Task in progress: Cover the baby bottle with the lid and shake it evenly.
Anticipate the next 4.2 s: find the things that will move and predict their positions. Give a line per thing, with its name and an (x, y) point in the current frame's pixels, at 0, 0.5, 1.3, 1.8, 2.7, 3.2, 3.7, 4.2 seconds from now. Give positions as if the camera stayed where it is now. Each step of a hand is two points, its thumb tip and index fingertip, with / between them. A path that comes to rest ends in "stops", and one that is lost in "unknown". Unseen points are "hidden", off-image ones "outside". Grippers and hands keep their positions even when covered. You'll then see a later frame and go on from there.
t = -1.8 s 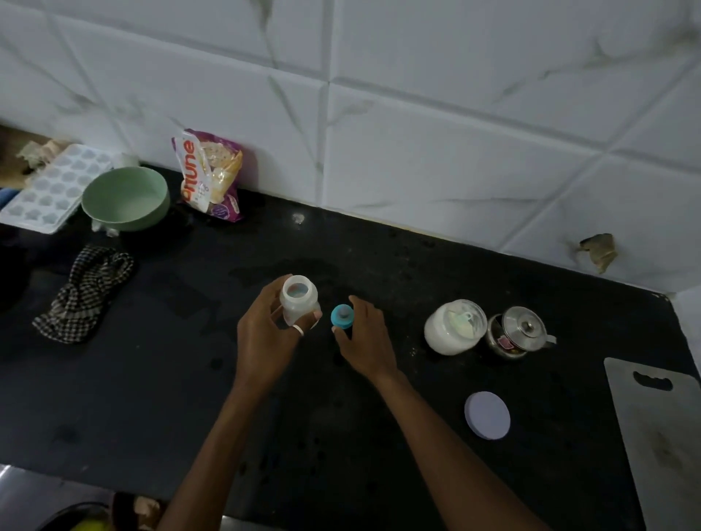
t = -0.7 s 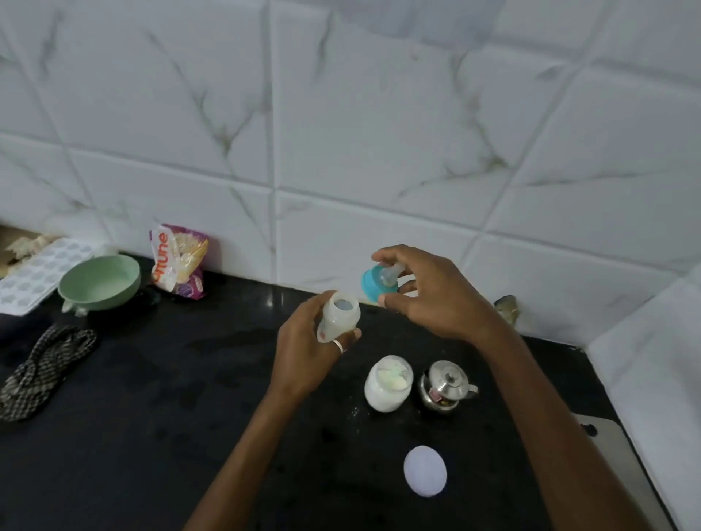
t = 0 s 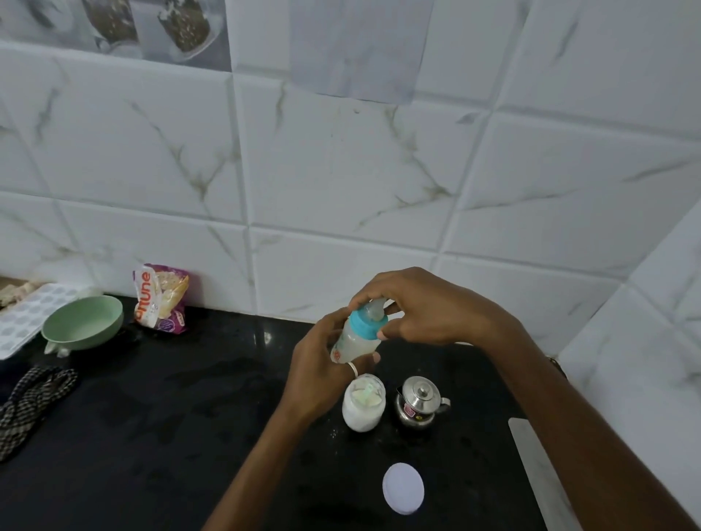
clear baby bottle: (354, 342) (340, 342) (340, 339) (346, 344) (341, 340) (342, 338) (344, 336) (343, 325)
blue bottle lid with nipple: (369, 320) (358, 318) (360, 314) (362, 327) (360, 319) (358, 315) (358, 308) (361, 296)
left hand: (376, 355)/(354, 312) (364, 354)/(344, 313) (368, 349)/(349, 308) (372, 353)/(351, 314) (369, 352)/(350, 311) (368, 349)/(350, 308) (350, 360)/(340, 311) (357, 340)/(340, 301)
right hand: (380, 332)/(350, 305) (355, 339)/(342, 288) (350, 325)/(348, 288) (345, 303)/(384, 312) (348, 316)/(354, 283) (353, 325)/(342, 302) (344, 301)/(349, 282) (341, 297)/(371, 252)

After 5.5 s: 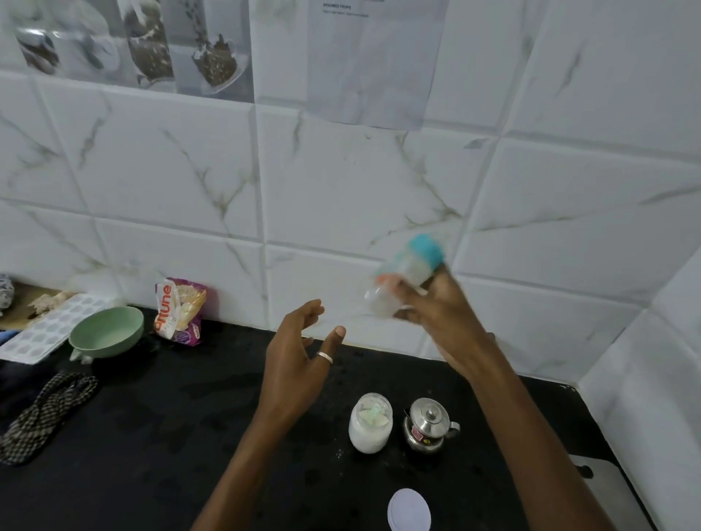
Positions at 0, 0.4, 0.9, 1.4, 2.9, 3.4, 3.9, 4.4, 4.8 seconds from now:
clear baby bottle: (398, 284) (398, 286) (390, 291) (445, 254) (442, 261) (396, 289) (429, 259) (427, 265) (444, 260)
blue bottle lid with nipple: (427, 250) (427, 252) (417, 254) (489, 236) (483, 242) (424, 250) (468, 236) (464, 235) (486, 238)
left hand: (338, 330)/(318, 300) (342, 328)/(323, 300) (344, 327)/(328, 300) (349, 321)/(334, 294) (348, 314)/(333, 287) (347, 314)/(332, 287) (346, 314)/(332, 288) (340, 310)/(327, 285) (337, 305)/(323, 280)
right hand: (392, 275)/(400, 256) (396, 278)/(402, 257) (386, 284)/(398, 256) (439, 244)/(449, 232) (447, 248)/(438, 243) (395, 278)/(403, 253) (431, 241)/(427, 237) (435, 252)/(430, 240) (452, 248)/(443, 242)

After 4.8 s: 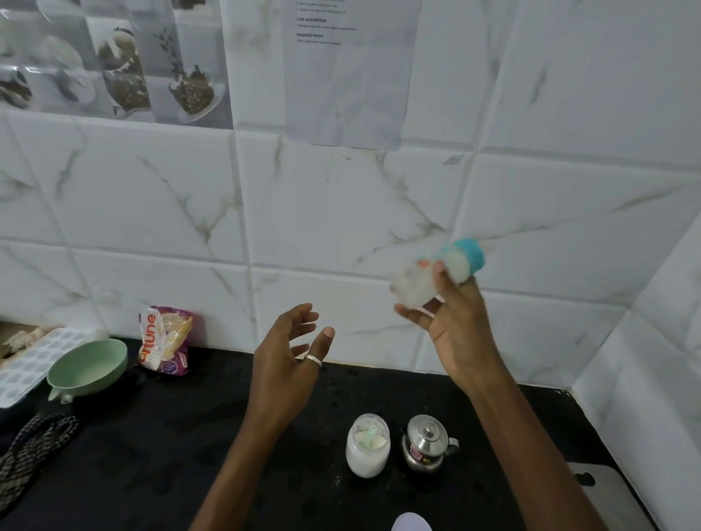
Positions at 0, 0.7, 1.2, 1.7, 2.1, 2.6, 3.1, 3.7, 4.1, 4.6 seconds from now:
clear baby bottle: (429, 278) (396, 312) (426, 288) (389, 321) (418, 303) (390, 320) (428, 291) (437, 272) (415, 286) (434, 281)
blue bottle lid with nipple: (469, 255) (420, 269) (463, 261) (406, 277) (445, 265) (414, 278) (468, 268) (478, 251) (452, 252) (471, 251)
left hand: (325, 329)/(310, 304) (317, 280)/(300, 255) (316, 258)/(298, 239) (321, 256)/(303, 237) (313, 251)/(308, 242) (300, 256)/(310, 248) (303, 259)/(312, 254) (306, 257)/(314, 253) (307, 260)/(314, 254) (311, 260)/(318, 256)
right hand: (435, 267)/(427, 259) (383, 302)/(396, 280) (422, 276)/(424, 268) (385, 310)/(389, 289) (416, 286)/(417, 273) (385, 312)/(393, 288) (424, 278)/(425, 274) (433, 264)/(431, 254) (408, 276)/(413, 261) (431, 265)/(433, 256)

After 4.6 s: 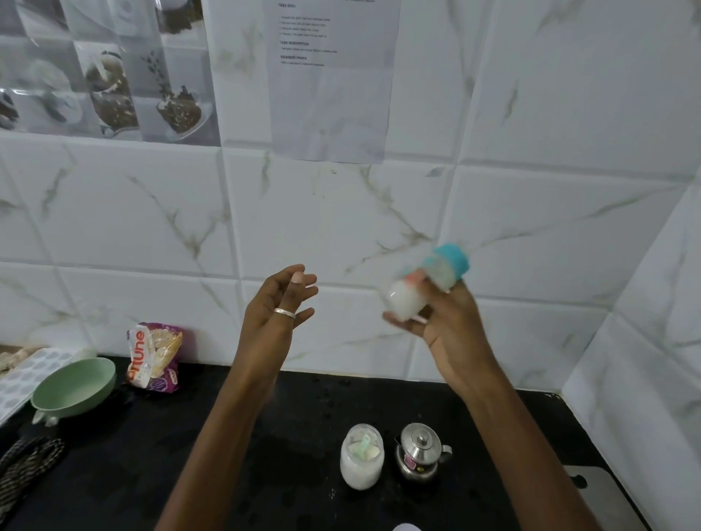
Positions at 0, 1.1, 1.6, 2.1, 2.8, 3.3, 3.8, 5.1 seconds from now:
clear baby bottle: (418, 289) (371, 326) (419, 287) (384, 313) (394, 303) (400, 287) (412, 283) (434, 268)
blue bottle lid with nipple: (452, 259) (394, 284) (457, 261) (410, 270) (419, 263) (433, 252) (445, 250) (477, 250)
right hand: (414, 274)/(417, 265) (365, 316)/(373, 295) (420, 272)/(415, 268) (377, 308)/(386, 274) (388, 297)/(393, 273) (397, 278)/(402, 262) (411, 267)/(410, 259) (438, 257)/(434, 250)

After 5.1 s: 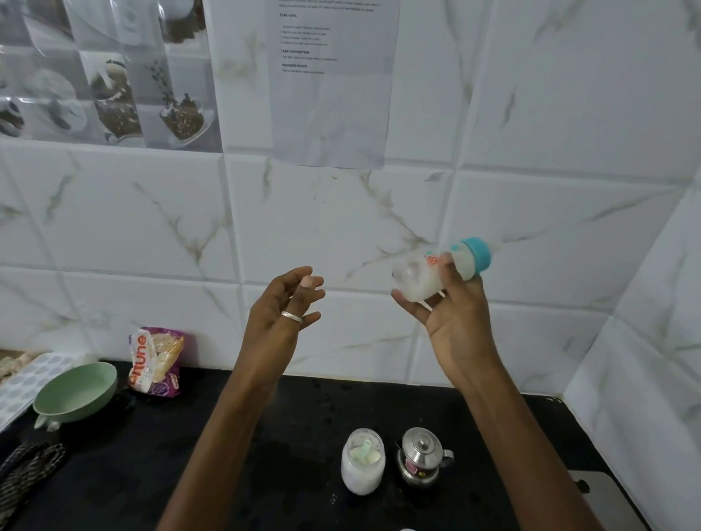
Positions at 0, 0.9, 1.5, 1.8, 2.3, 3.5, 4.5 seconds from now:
clear baby bottle: (433, 273) (429, 280) (421, 282) (416, 288) (384, 307) (416, 278) (387, 312)
blue bottle lid with nipple: (475, 254) (465, 255) (456, 253) (446, 255) (411, 263) (454, 247) (414, 270)
right hand: (437, 262)/(433, 254) (433, 263)/(429, 259) (428, 266)/(424, 259) (411, 273)/(417, 261) (381, 296)/(389, 273) (416, 262)/(418, 256) (387, 295)/(395, 279)

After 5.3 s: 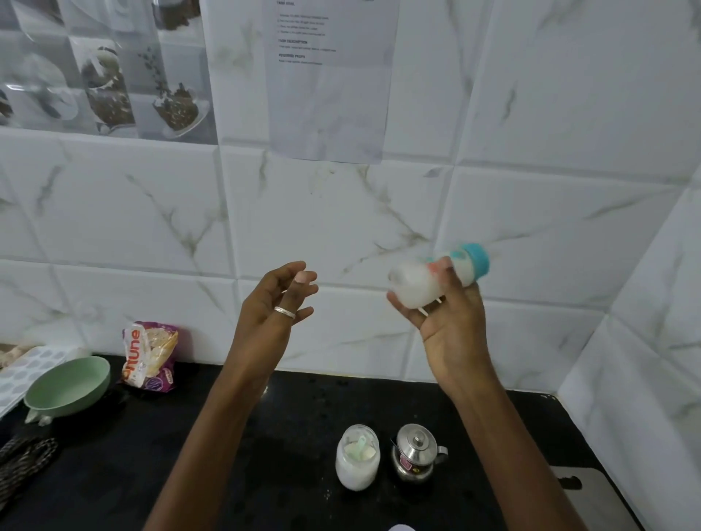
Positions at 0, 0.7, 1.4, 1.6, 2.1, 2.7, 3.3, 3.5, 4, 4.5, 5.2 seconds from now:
clear baby bottle: (430, 279) (408, 294) (381, 325) (450, 279) (388, 314) (385, 315) (390, 309) (431, 283) (413, 298) (410, 302) (397, 313)
blue bottle lid with nipple: (474, 261) (447, 262) (407, 279) (496, 261) (414, 274) (411, 273) (417, 265) (470, 254) (445, 260) (440, 261) (426, 273)
right hand: (431, 263)/(430, 258) (405, 278)/(416, 266) (376, 309)/(392, 282) (449, 264)/(451, 260) (386, 299)/(397, 276) (385, 299)/(394, 274) (390, 291)/(402, 267) (432, 264)/(436, 257) (416, 277)/(423, 263) (410, 283)/(418, 266) (392, 297)/(408, 272)

